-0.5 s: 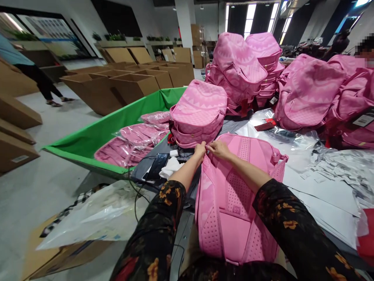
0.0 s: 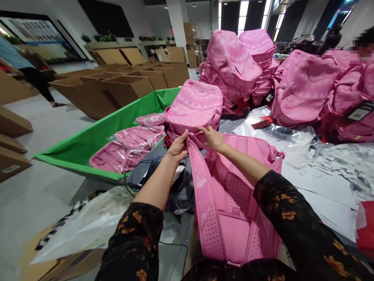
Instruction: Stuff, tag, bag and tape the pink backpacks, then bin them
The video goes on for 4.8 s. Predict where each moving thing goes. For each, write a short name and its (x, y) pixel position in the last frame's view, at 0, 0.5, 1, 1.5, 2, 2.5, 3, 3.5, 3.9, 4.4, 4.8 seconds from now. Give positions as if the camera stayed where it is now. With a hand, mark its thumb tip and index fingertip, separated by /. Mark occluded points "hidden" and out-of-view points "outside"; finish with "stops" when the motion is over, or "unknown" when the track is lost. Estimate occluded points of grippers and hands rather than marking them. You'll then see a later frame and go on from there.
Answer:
pink backpack: (238, 197) (236, 199) (234, 196) (239, 197) (239, 193) (237, 192) (235, 196) (232, 209) (235, 195) (236, 190) (235, 193)
left hand: (190, 129)/(190, 135) (230, 122)/(220, 130) (237, 138)/(232, 129) (270, 148)/(271, 151) (265, 212)/(259, 216) (255, 244)/(232, 248) (234, 144)/(231, 138) (227, 162)/(227, 158) (234, 151)/(231, 143) (246, 161)/(236, 149) (247, 163)/(242, 151)
right hand: (202, 140)/(199, 132) (223, 178)/(220, 179) (284, 155)/(284, 157) (289, 145)/(291, 144) (261, 143)/(259, 145) (245, 144)/(251, 139) (247, 146)/(249, 141) (246, 164)/(245, 159) (244, 148)/(246, 145) (254, 143)/(252, 136) (254, 150)/(252, 143)

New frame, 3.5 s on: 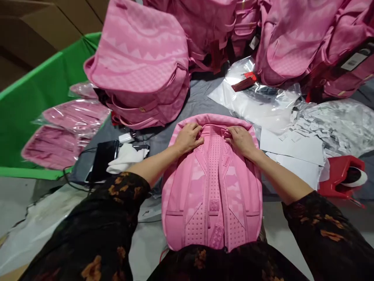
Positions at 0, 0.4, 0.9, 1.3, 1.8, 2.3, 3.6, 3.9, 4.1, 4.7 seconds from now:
pink backpack: (213, 183) (216, 168) (216, 164) (216, 166) (215, 151) (214, 149) (216, 172) (219, 170) (218, 164) (221, 169)
clear plastic bag: hidden hidden hidden hidden hidden hidden hidden (275, 105) (265, 106) (258, 90)
left hand: (203, 135)/(204, 130) (211, 120)/(207, 110) (226, 132)/(214, 118) (228, 133)/(222, 120) (219, 121)/(216, 114) (226, 185)/(219, 184) (222, 139)/(216, 123) (228, 143)/(225, 128) stops
right hand: (226, 136)/(225, 129) (223, 116)/(226, 111) (236, 109)/(233, 99) (236, 117)/(233, 108) (218, 152)/(214, 141) (221, 135)/(217, 130) (226, 131)/(224, 127) (245, 99)/(243, 101) (242, 104)/(245, 103) (254, 78)/(255, 84)

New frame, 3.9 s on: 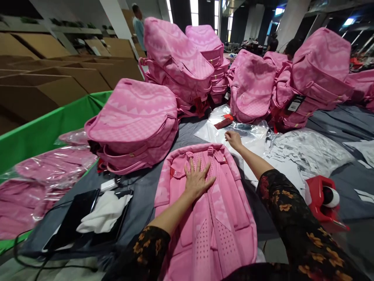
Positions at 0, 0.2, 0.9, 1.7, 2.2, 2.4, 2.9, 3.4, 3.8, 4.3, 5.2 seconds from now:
pink backpack: (207, 209) (205, 202) (209, 207) (206, 216) (205, 221) (205, 221) (205, 221) (205, 221) (205, 221) (206, 228) (195, 179)
clear plastic bag: (248, 139) (242, 139) (231, 130) (198, 174) (197, 173) (201, 166) (202, 139) (204, 145) (203, 177) (206, 231) (195, 194)
left hand: (214, 177)/(210, 163) (212, 177)/(209, 163) (213, 175)/(209, 162) (180, 200)/(179, 190) (154, 191)/(158, 184) (150, 184)/(150, 182) unknown
right hand: (224, 137)/(223, 138) (224, 139)/(226, 138) (226, 122)/(229, 126) (201, 149)/(205, 157) (241, 164)/(234, 162) (254, 155)/(251, 156) (234, 139)/(241, 144) (230, 159)/(232, 163) (258, 194)/(251, 191) (268, 274)/(262, 269) (260, 200)/(259, 204)

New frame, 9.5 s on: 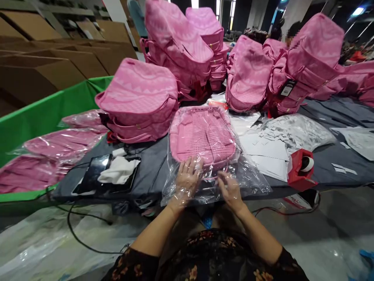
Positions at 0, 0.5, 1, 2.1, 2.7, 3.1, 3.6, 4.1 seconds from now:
clear plastic bag: (206, 154) (197, 148) (201, 151) (204, 156) (202, 153) (199, 154) (198, 153) (198, 149)
left hand: (202, 171)/(202, 160) (190, 167)/(194, 163) (193, 166)/(195, 161) (151, 216)/(149, 217) (147, 204)/(148, 206) (153, 194)/(150, 200) (152, 211)/(156, 206) (142, 182)/(149, 188)
right hand: (219, 179)/(216, 175) (213, 166)/(211, 163) (215, 176)/(213, 166) (264, 193)/(266, 192) (260, 176)/(261, 179) (252, 169)/(258, 178) (260, 189)/(259, 186) (257, 159)/(252, 163)

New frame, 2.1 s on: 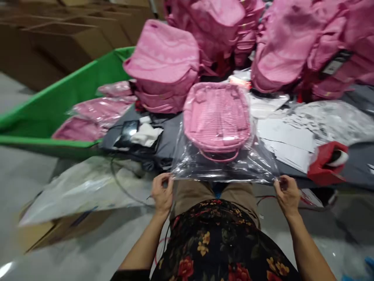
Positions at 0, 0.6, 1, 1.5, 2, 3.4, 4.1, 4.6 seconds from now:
clear plastic bag: (220, 134) (218, 131) (215, 131) (214, 131) (216, 126) (217, 125) (212, 120) (211, 119)
left hand: (170, 177)/(168, 178) (168, 167)/(168, 169) (172, 160)/(170, 164) (171, 173)/(174, 170) (165, 148)/(169, 154) (216, 143)/(214, 147) stops
right hand: (277, 178)/(278, 178) (276, 162)/(275, 165) (269, 153)/(272, 164) (273, 174)/(272, 171) (277, 143)/(270, 148) (271, 139)/(268, 145) (338, 168)/(332, 176) (326, 174)/(328, 187)

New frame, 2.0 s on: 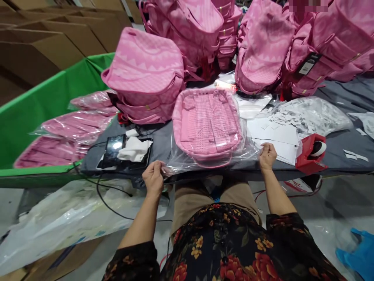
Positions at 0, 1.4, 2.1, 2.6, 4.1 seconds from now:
clear plastic bag: (208, 133) (208, 132) (198, 129) (198, 128) (208, 127)
left hand: (158, 161)/(163, 167) (211, 150)/(208, 154) (211, 152)/(206, 155) (211, 151)/(206, 155) (190, 155)/(189, 157)
right hand: (267, 143)/(262, 148) (261, 140)/(260, 145) (321, 158)/(318, 167) (313, 165)/(316, 177) (223, 158)/(229, 149)

